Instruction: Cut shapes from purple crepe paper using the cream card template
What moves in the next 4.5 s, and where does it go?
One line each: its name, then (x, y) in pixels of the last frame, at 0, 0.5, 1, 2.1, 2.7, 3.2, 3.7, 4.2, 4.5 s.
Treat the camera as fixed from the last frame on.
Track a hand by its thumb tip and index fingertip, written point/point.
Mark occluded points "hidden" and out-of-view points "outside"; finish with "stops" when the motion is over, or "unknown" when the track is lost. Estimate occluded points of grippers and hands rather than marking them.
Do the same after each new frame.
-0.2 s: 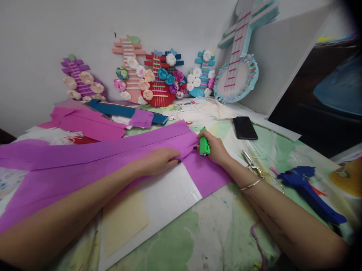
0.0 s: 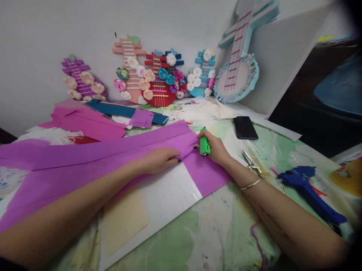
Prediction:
green utility knife: (204, 144) (204, 144) (208, 140) (206, 145) (216, 132) (222, 118) (213, 128) (219, 127) (222, 128)
left hand: (182, 160)/(174, 164) (181, 157)/(172, 161) (170, 150)/(166, 150) (162, 142)/(164, 140) (171, 165)/(182, 163) (174, 170)/(186, 162) (170, 162)/(179, 154) (166, 161)/(176, 159) (165, 163)/(177, 165)
right hand: (196, 145)/(198, 140) (196, 145)/(198, 139) (198, 143)/(202, 137) (200, 151)/(200, 142) (212, 136)/(211, 124) (230, 118)/(222, 120) (213, 134)/(217, 113) (218, 124)/(219, 124) (218, 130)/(219, 125)

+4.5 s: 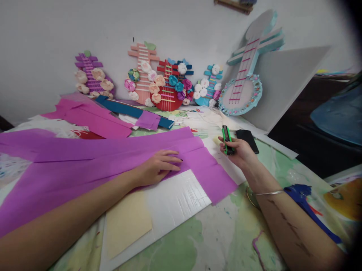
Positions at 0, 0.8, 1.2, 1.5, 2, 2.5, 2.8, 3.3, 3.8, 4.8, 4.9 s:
green utility knife: (227, 140) (230, 131) (231, 135) (220, 141) (222, 159) (221, 158) (218, 158) (214, 161) (213, 158) (210, 158) (210, 158)
left hand: (171, 168)/(183, 171) (171, 170)/(190, 169) (169, 170)/(189, 169) (168, 168)/(187, 164) (170, 164)/(179, 165) (172, 164)/(184, 164) (167, 163)/(186, 165) stops
right hand: (224, 141)/(225, 137) (235, 126)/(227, 143) (228, 135)/(229, 135) (219, 151)/(218, 142) (231, 168)/(225, 163) (228, 165)/(221, 159) (226, 164)/(221, 158) (222, 163)/(214, 160) (220, 156)/(211, 153) (217, 157)/(207, 154) (217, 157)/(208, 155)

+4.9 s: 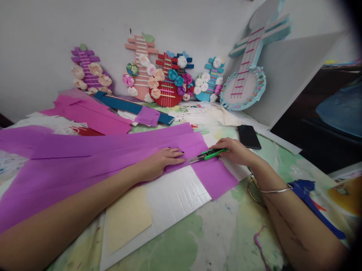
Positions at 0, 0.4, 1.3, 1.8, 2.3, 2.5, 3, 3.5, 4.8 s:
right hand: (218, 153)/(209, 151) (222, 154)/(212, 151) (223, 155)/(212, 151) (224, 155)/(213, 150) (220, 156)/(210, 152) (222, 156)/(210, 152) (225, 156)/(212, 152) (223, 156)/(212, 152) (222, 159)/(210, 155)

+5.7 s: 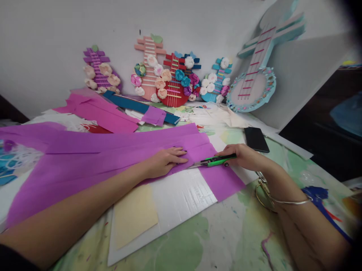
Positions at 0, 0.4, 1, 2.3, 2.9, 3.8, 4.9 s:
green utility knife: (215, 161) (211, 162) (212, 162) (212, 163) (207, 165) (205, 165) (205, 167)
right hand: (227, 162)/(213, 158) (222, 163)/(207, 159) (223, 164)/(209, 161) (223, 165)/(210, 162) (218, 166)/(205, 164) (216, 167)/(205, 166) (215, 170)/(204, 170)

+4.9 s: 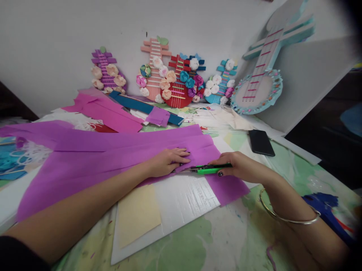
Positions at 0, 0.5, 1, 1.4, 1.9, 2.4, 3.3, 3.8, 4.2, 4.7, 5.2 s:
green utility knife: (209, 169) (212, 170) (215, 174) (224, 143) (225, 146) (234, 152) stops
gold-handled scissors: (264, 199) (264, 199) (264, 199) (264, 199) (264, 199) (264, 199) (273, 189) (242, 174) (203, 155) (216, 150) (208, 156)
small folded purple crepe piece: hidden hidden (187, 164) (187, 164) (188, 162) (184, 158) (186, 163) (182, 165) (177, 195) (178, 156) (182, 157)
left hand: (181, 163)/(194, 162) (181, 163)/(193, 162) (180, 163)/(194, 161) (179, 166)/(193, 158) (177, 168)/(191, 164) (181, 150)/(186, 149) (187, 149)/(184, 148) (186, 146)/(184, 146) (188, 171)/(183, 168) (177, 144)/(173, 141) (183, 141)/(178, 142)
right hand: (219, 173)/(208, 172) (222, 173)/(210, 170) (227, 176)/(213, 172) (229, 149)/(227, 148) (229, 153)/(230, 150) (281, 138)/(282, 147) (276, 194)/(271, 176) unknown

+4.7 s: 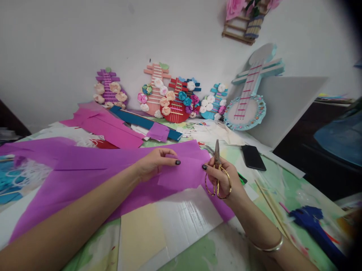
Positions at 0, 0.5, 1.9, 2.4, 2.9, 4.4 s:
gold-handled scissors: (217, 170) (211, 176) (217, 172) (207, 186) (207, 185) (207, 183)
left hand: (182, 163)/(176, 160) (186, 160)/(182, 161) (190, 166)/(187, 162) (188, 165)/(182, 162) (187, 167)/(182, 165) (191, 177)/(186, 174)
right hand: (203, 166)/(212, 165) (196, 173)/(203, 173) (202, 173)/(205, 175) (197, 197)/(191, 191) (194, 192)/(190, 189) (193, 186)/(196, 190)

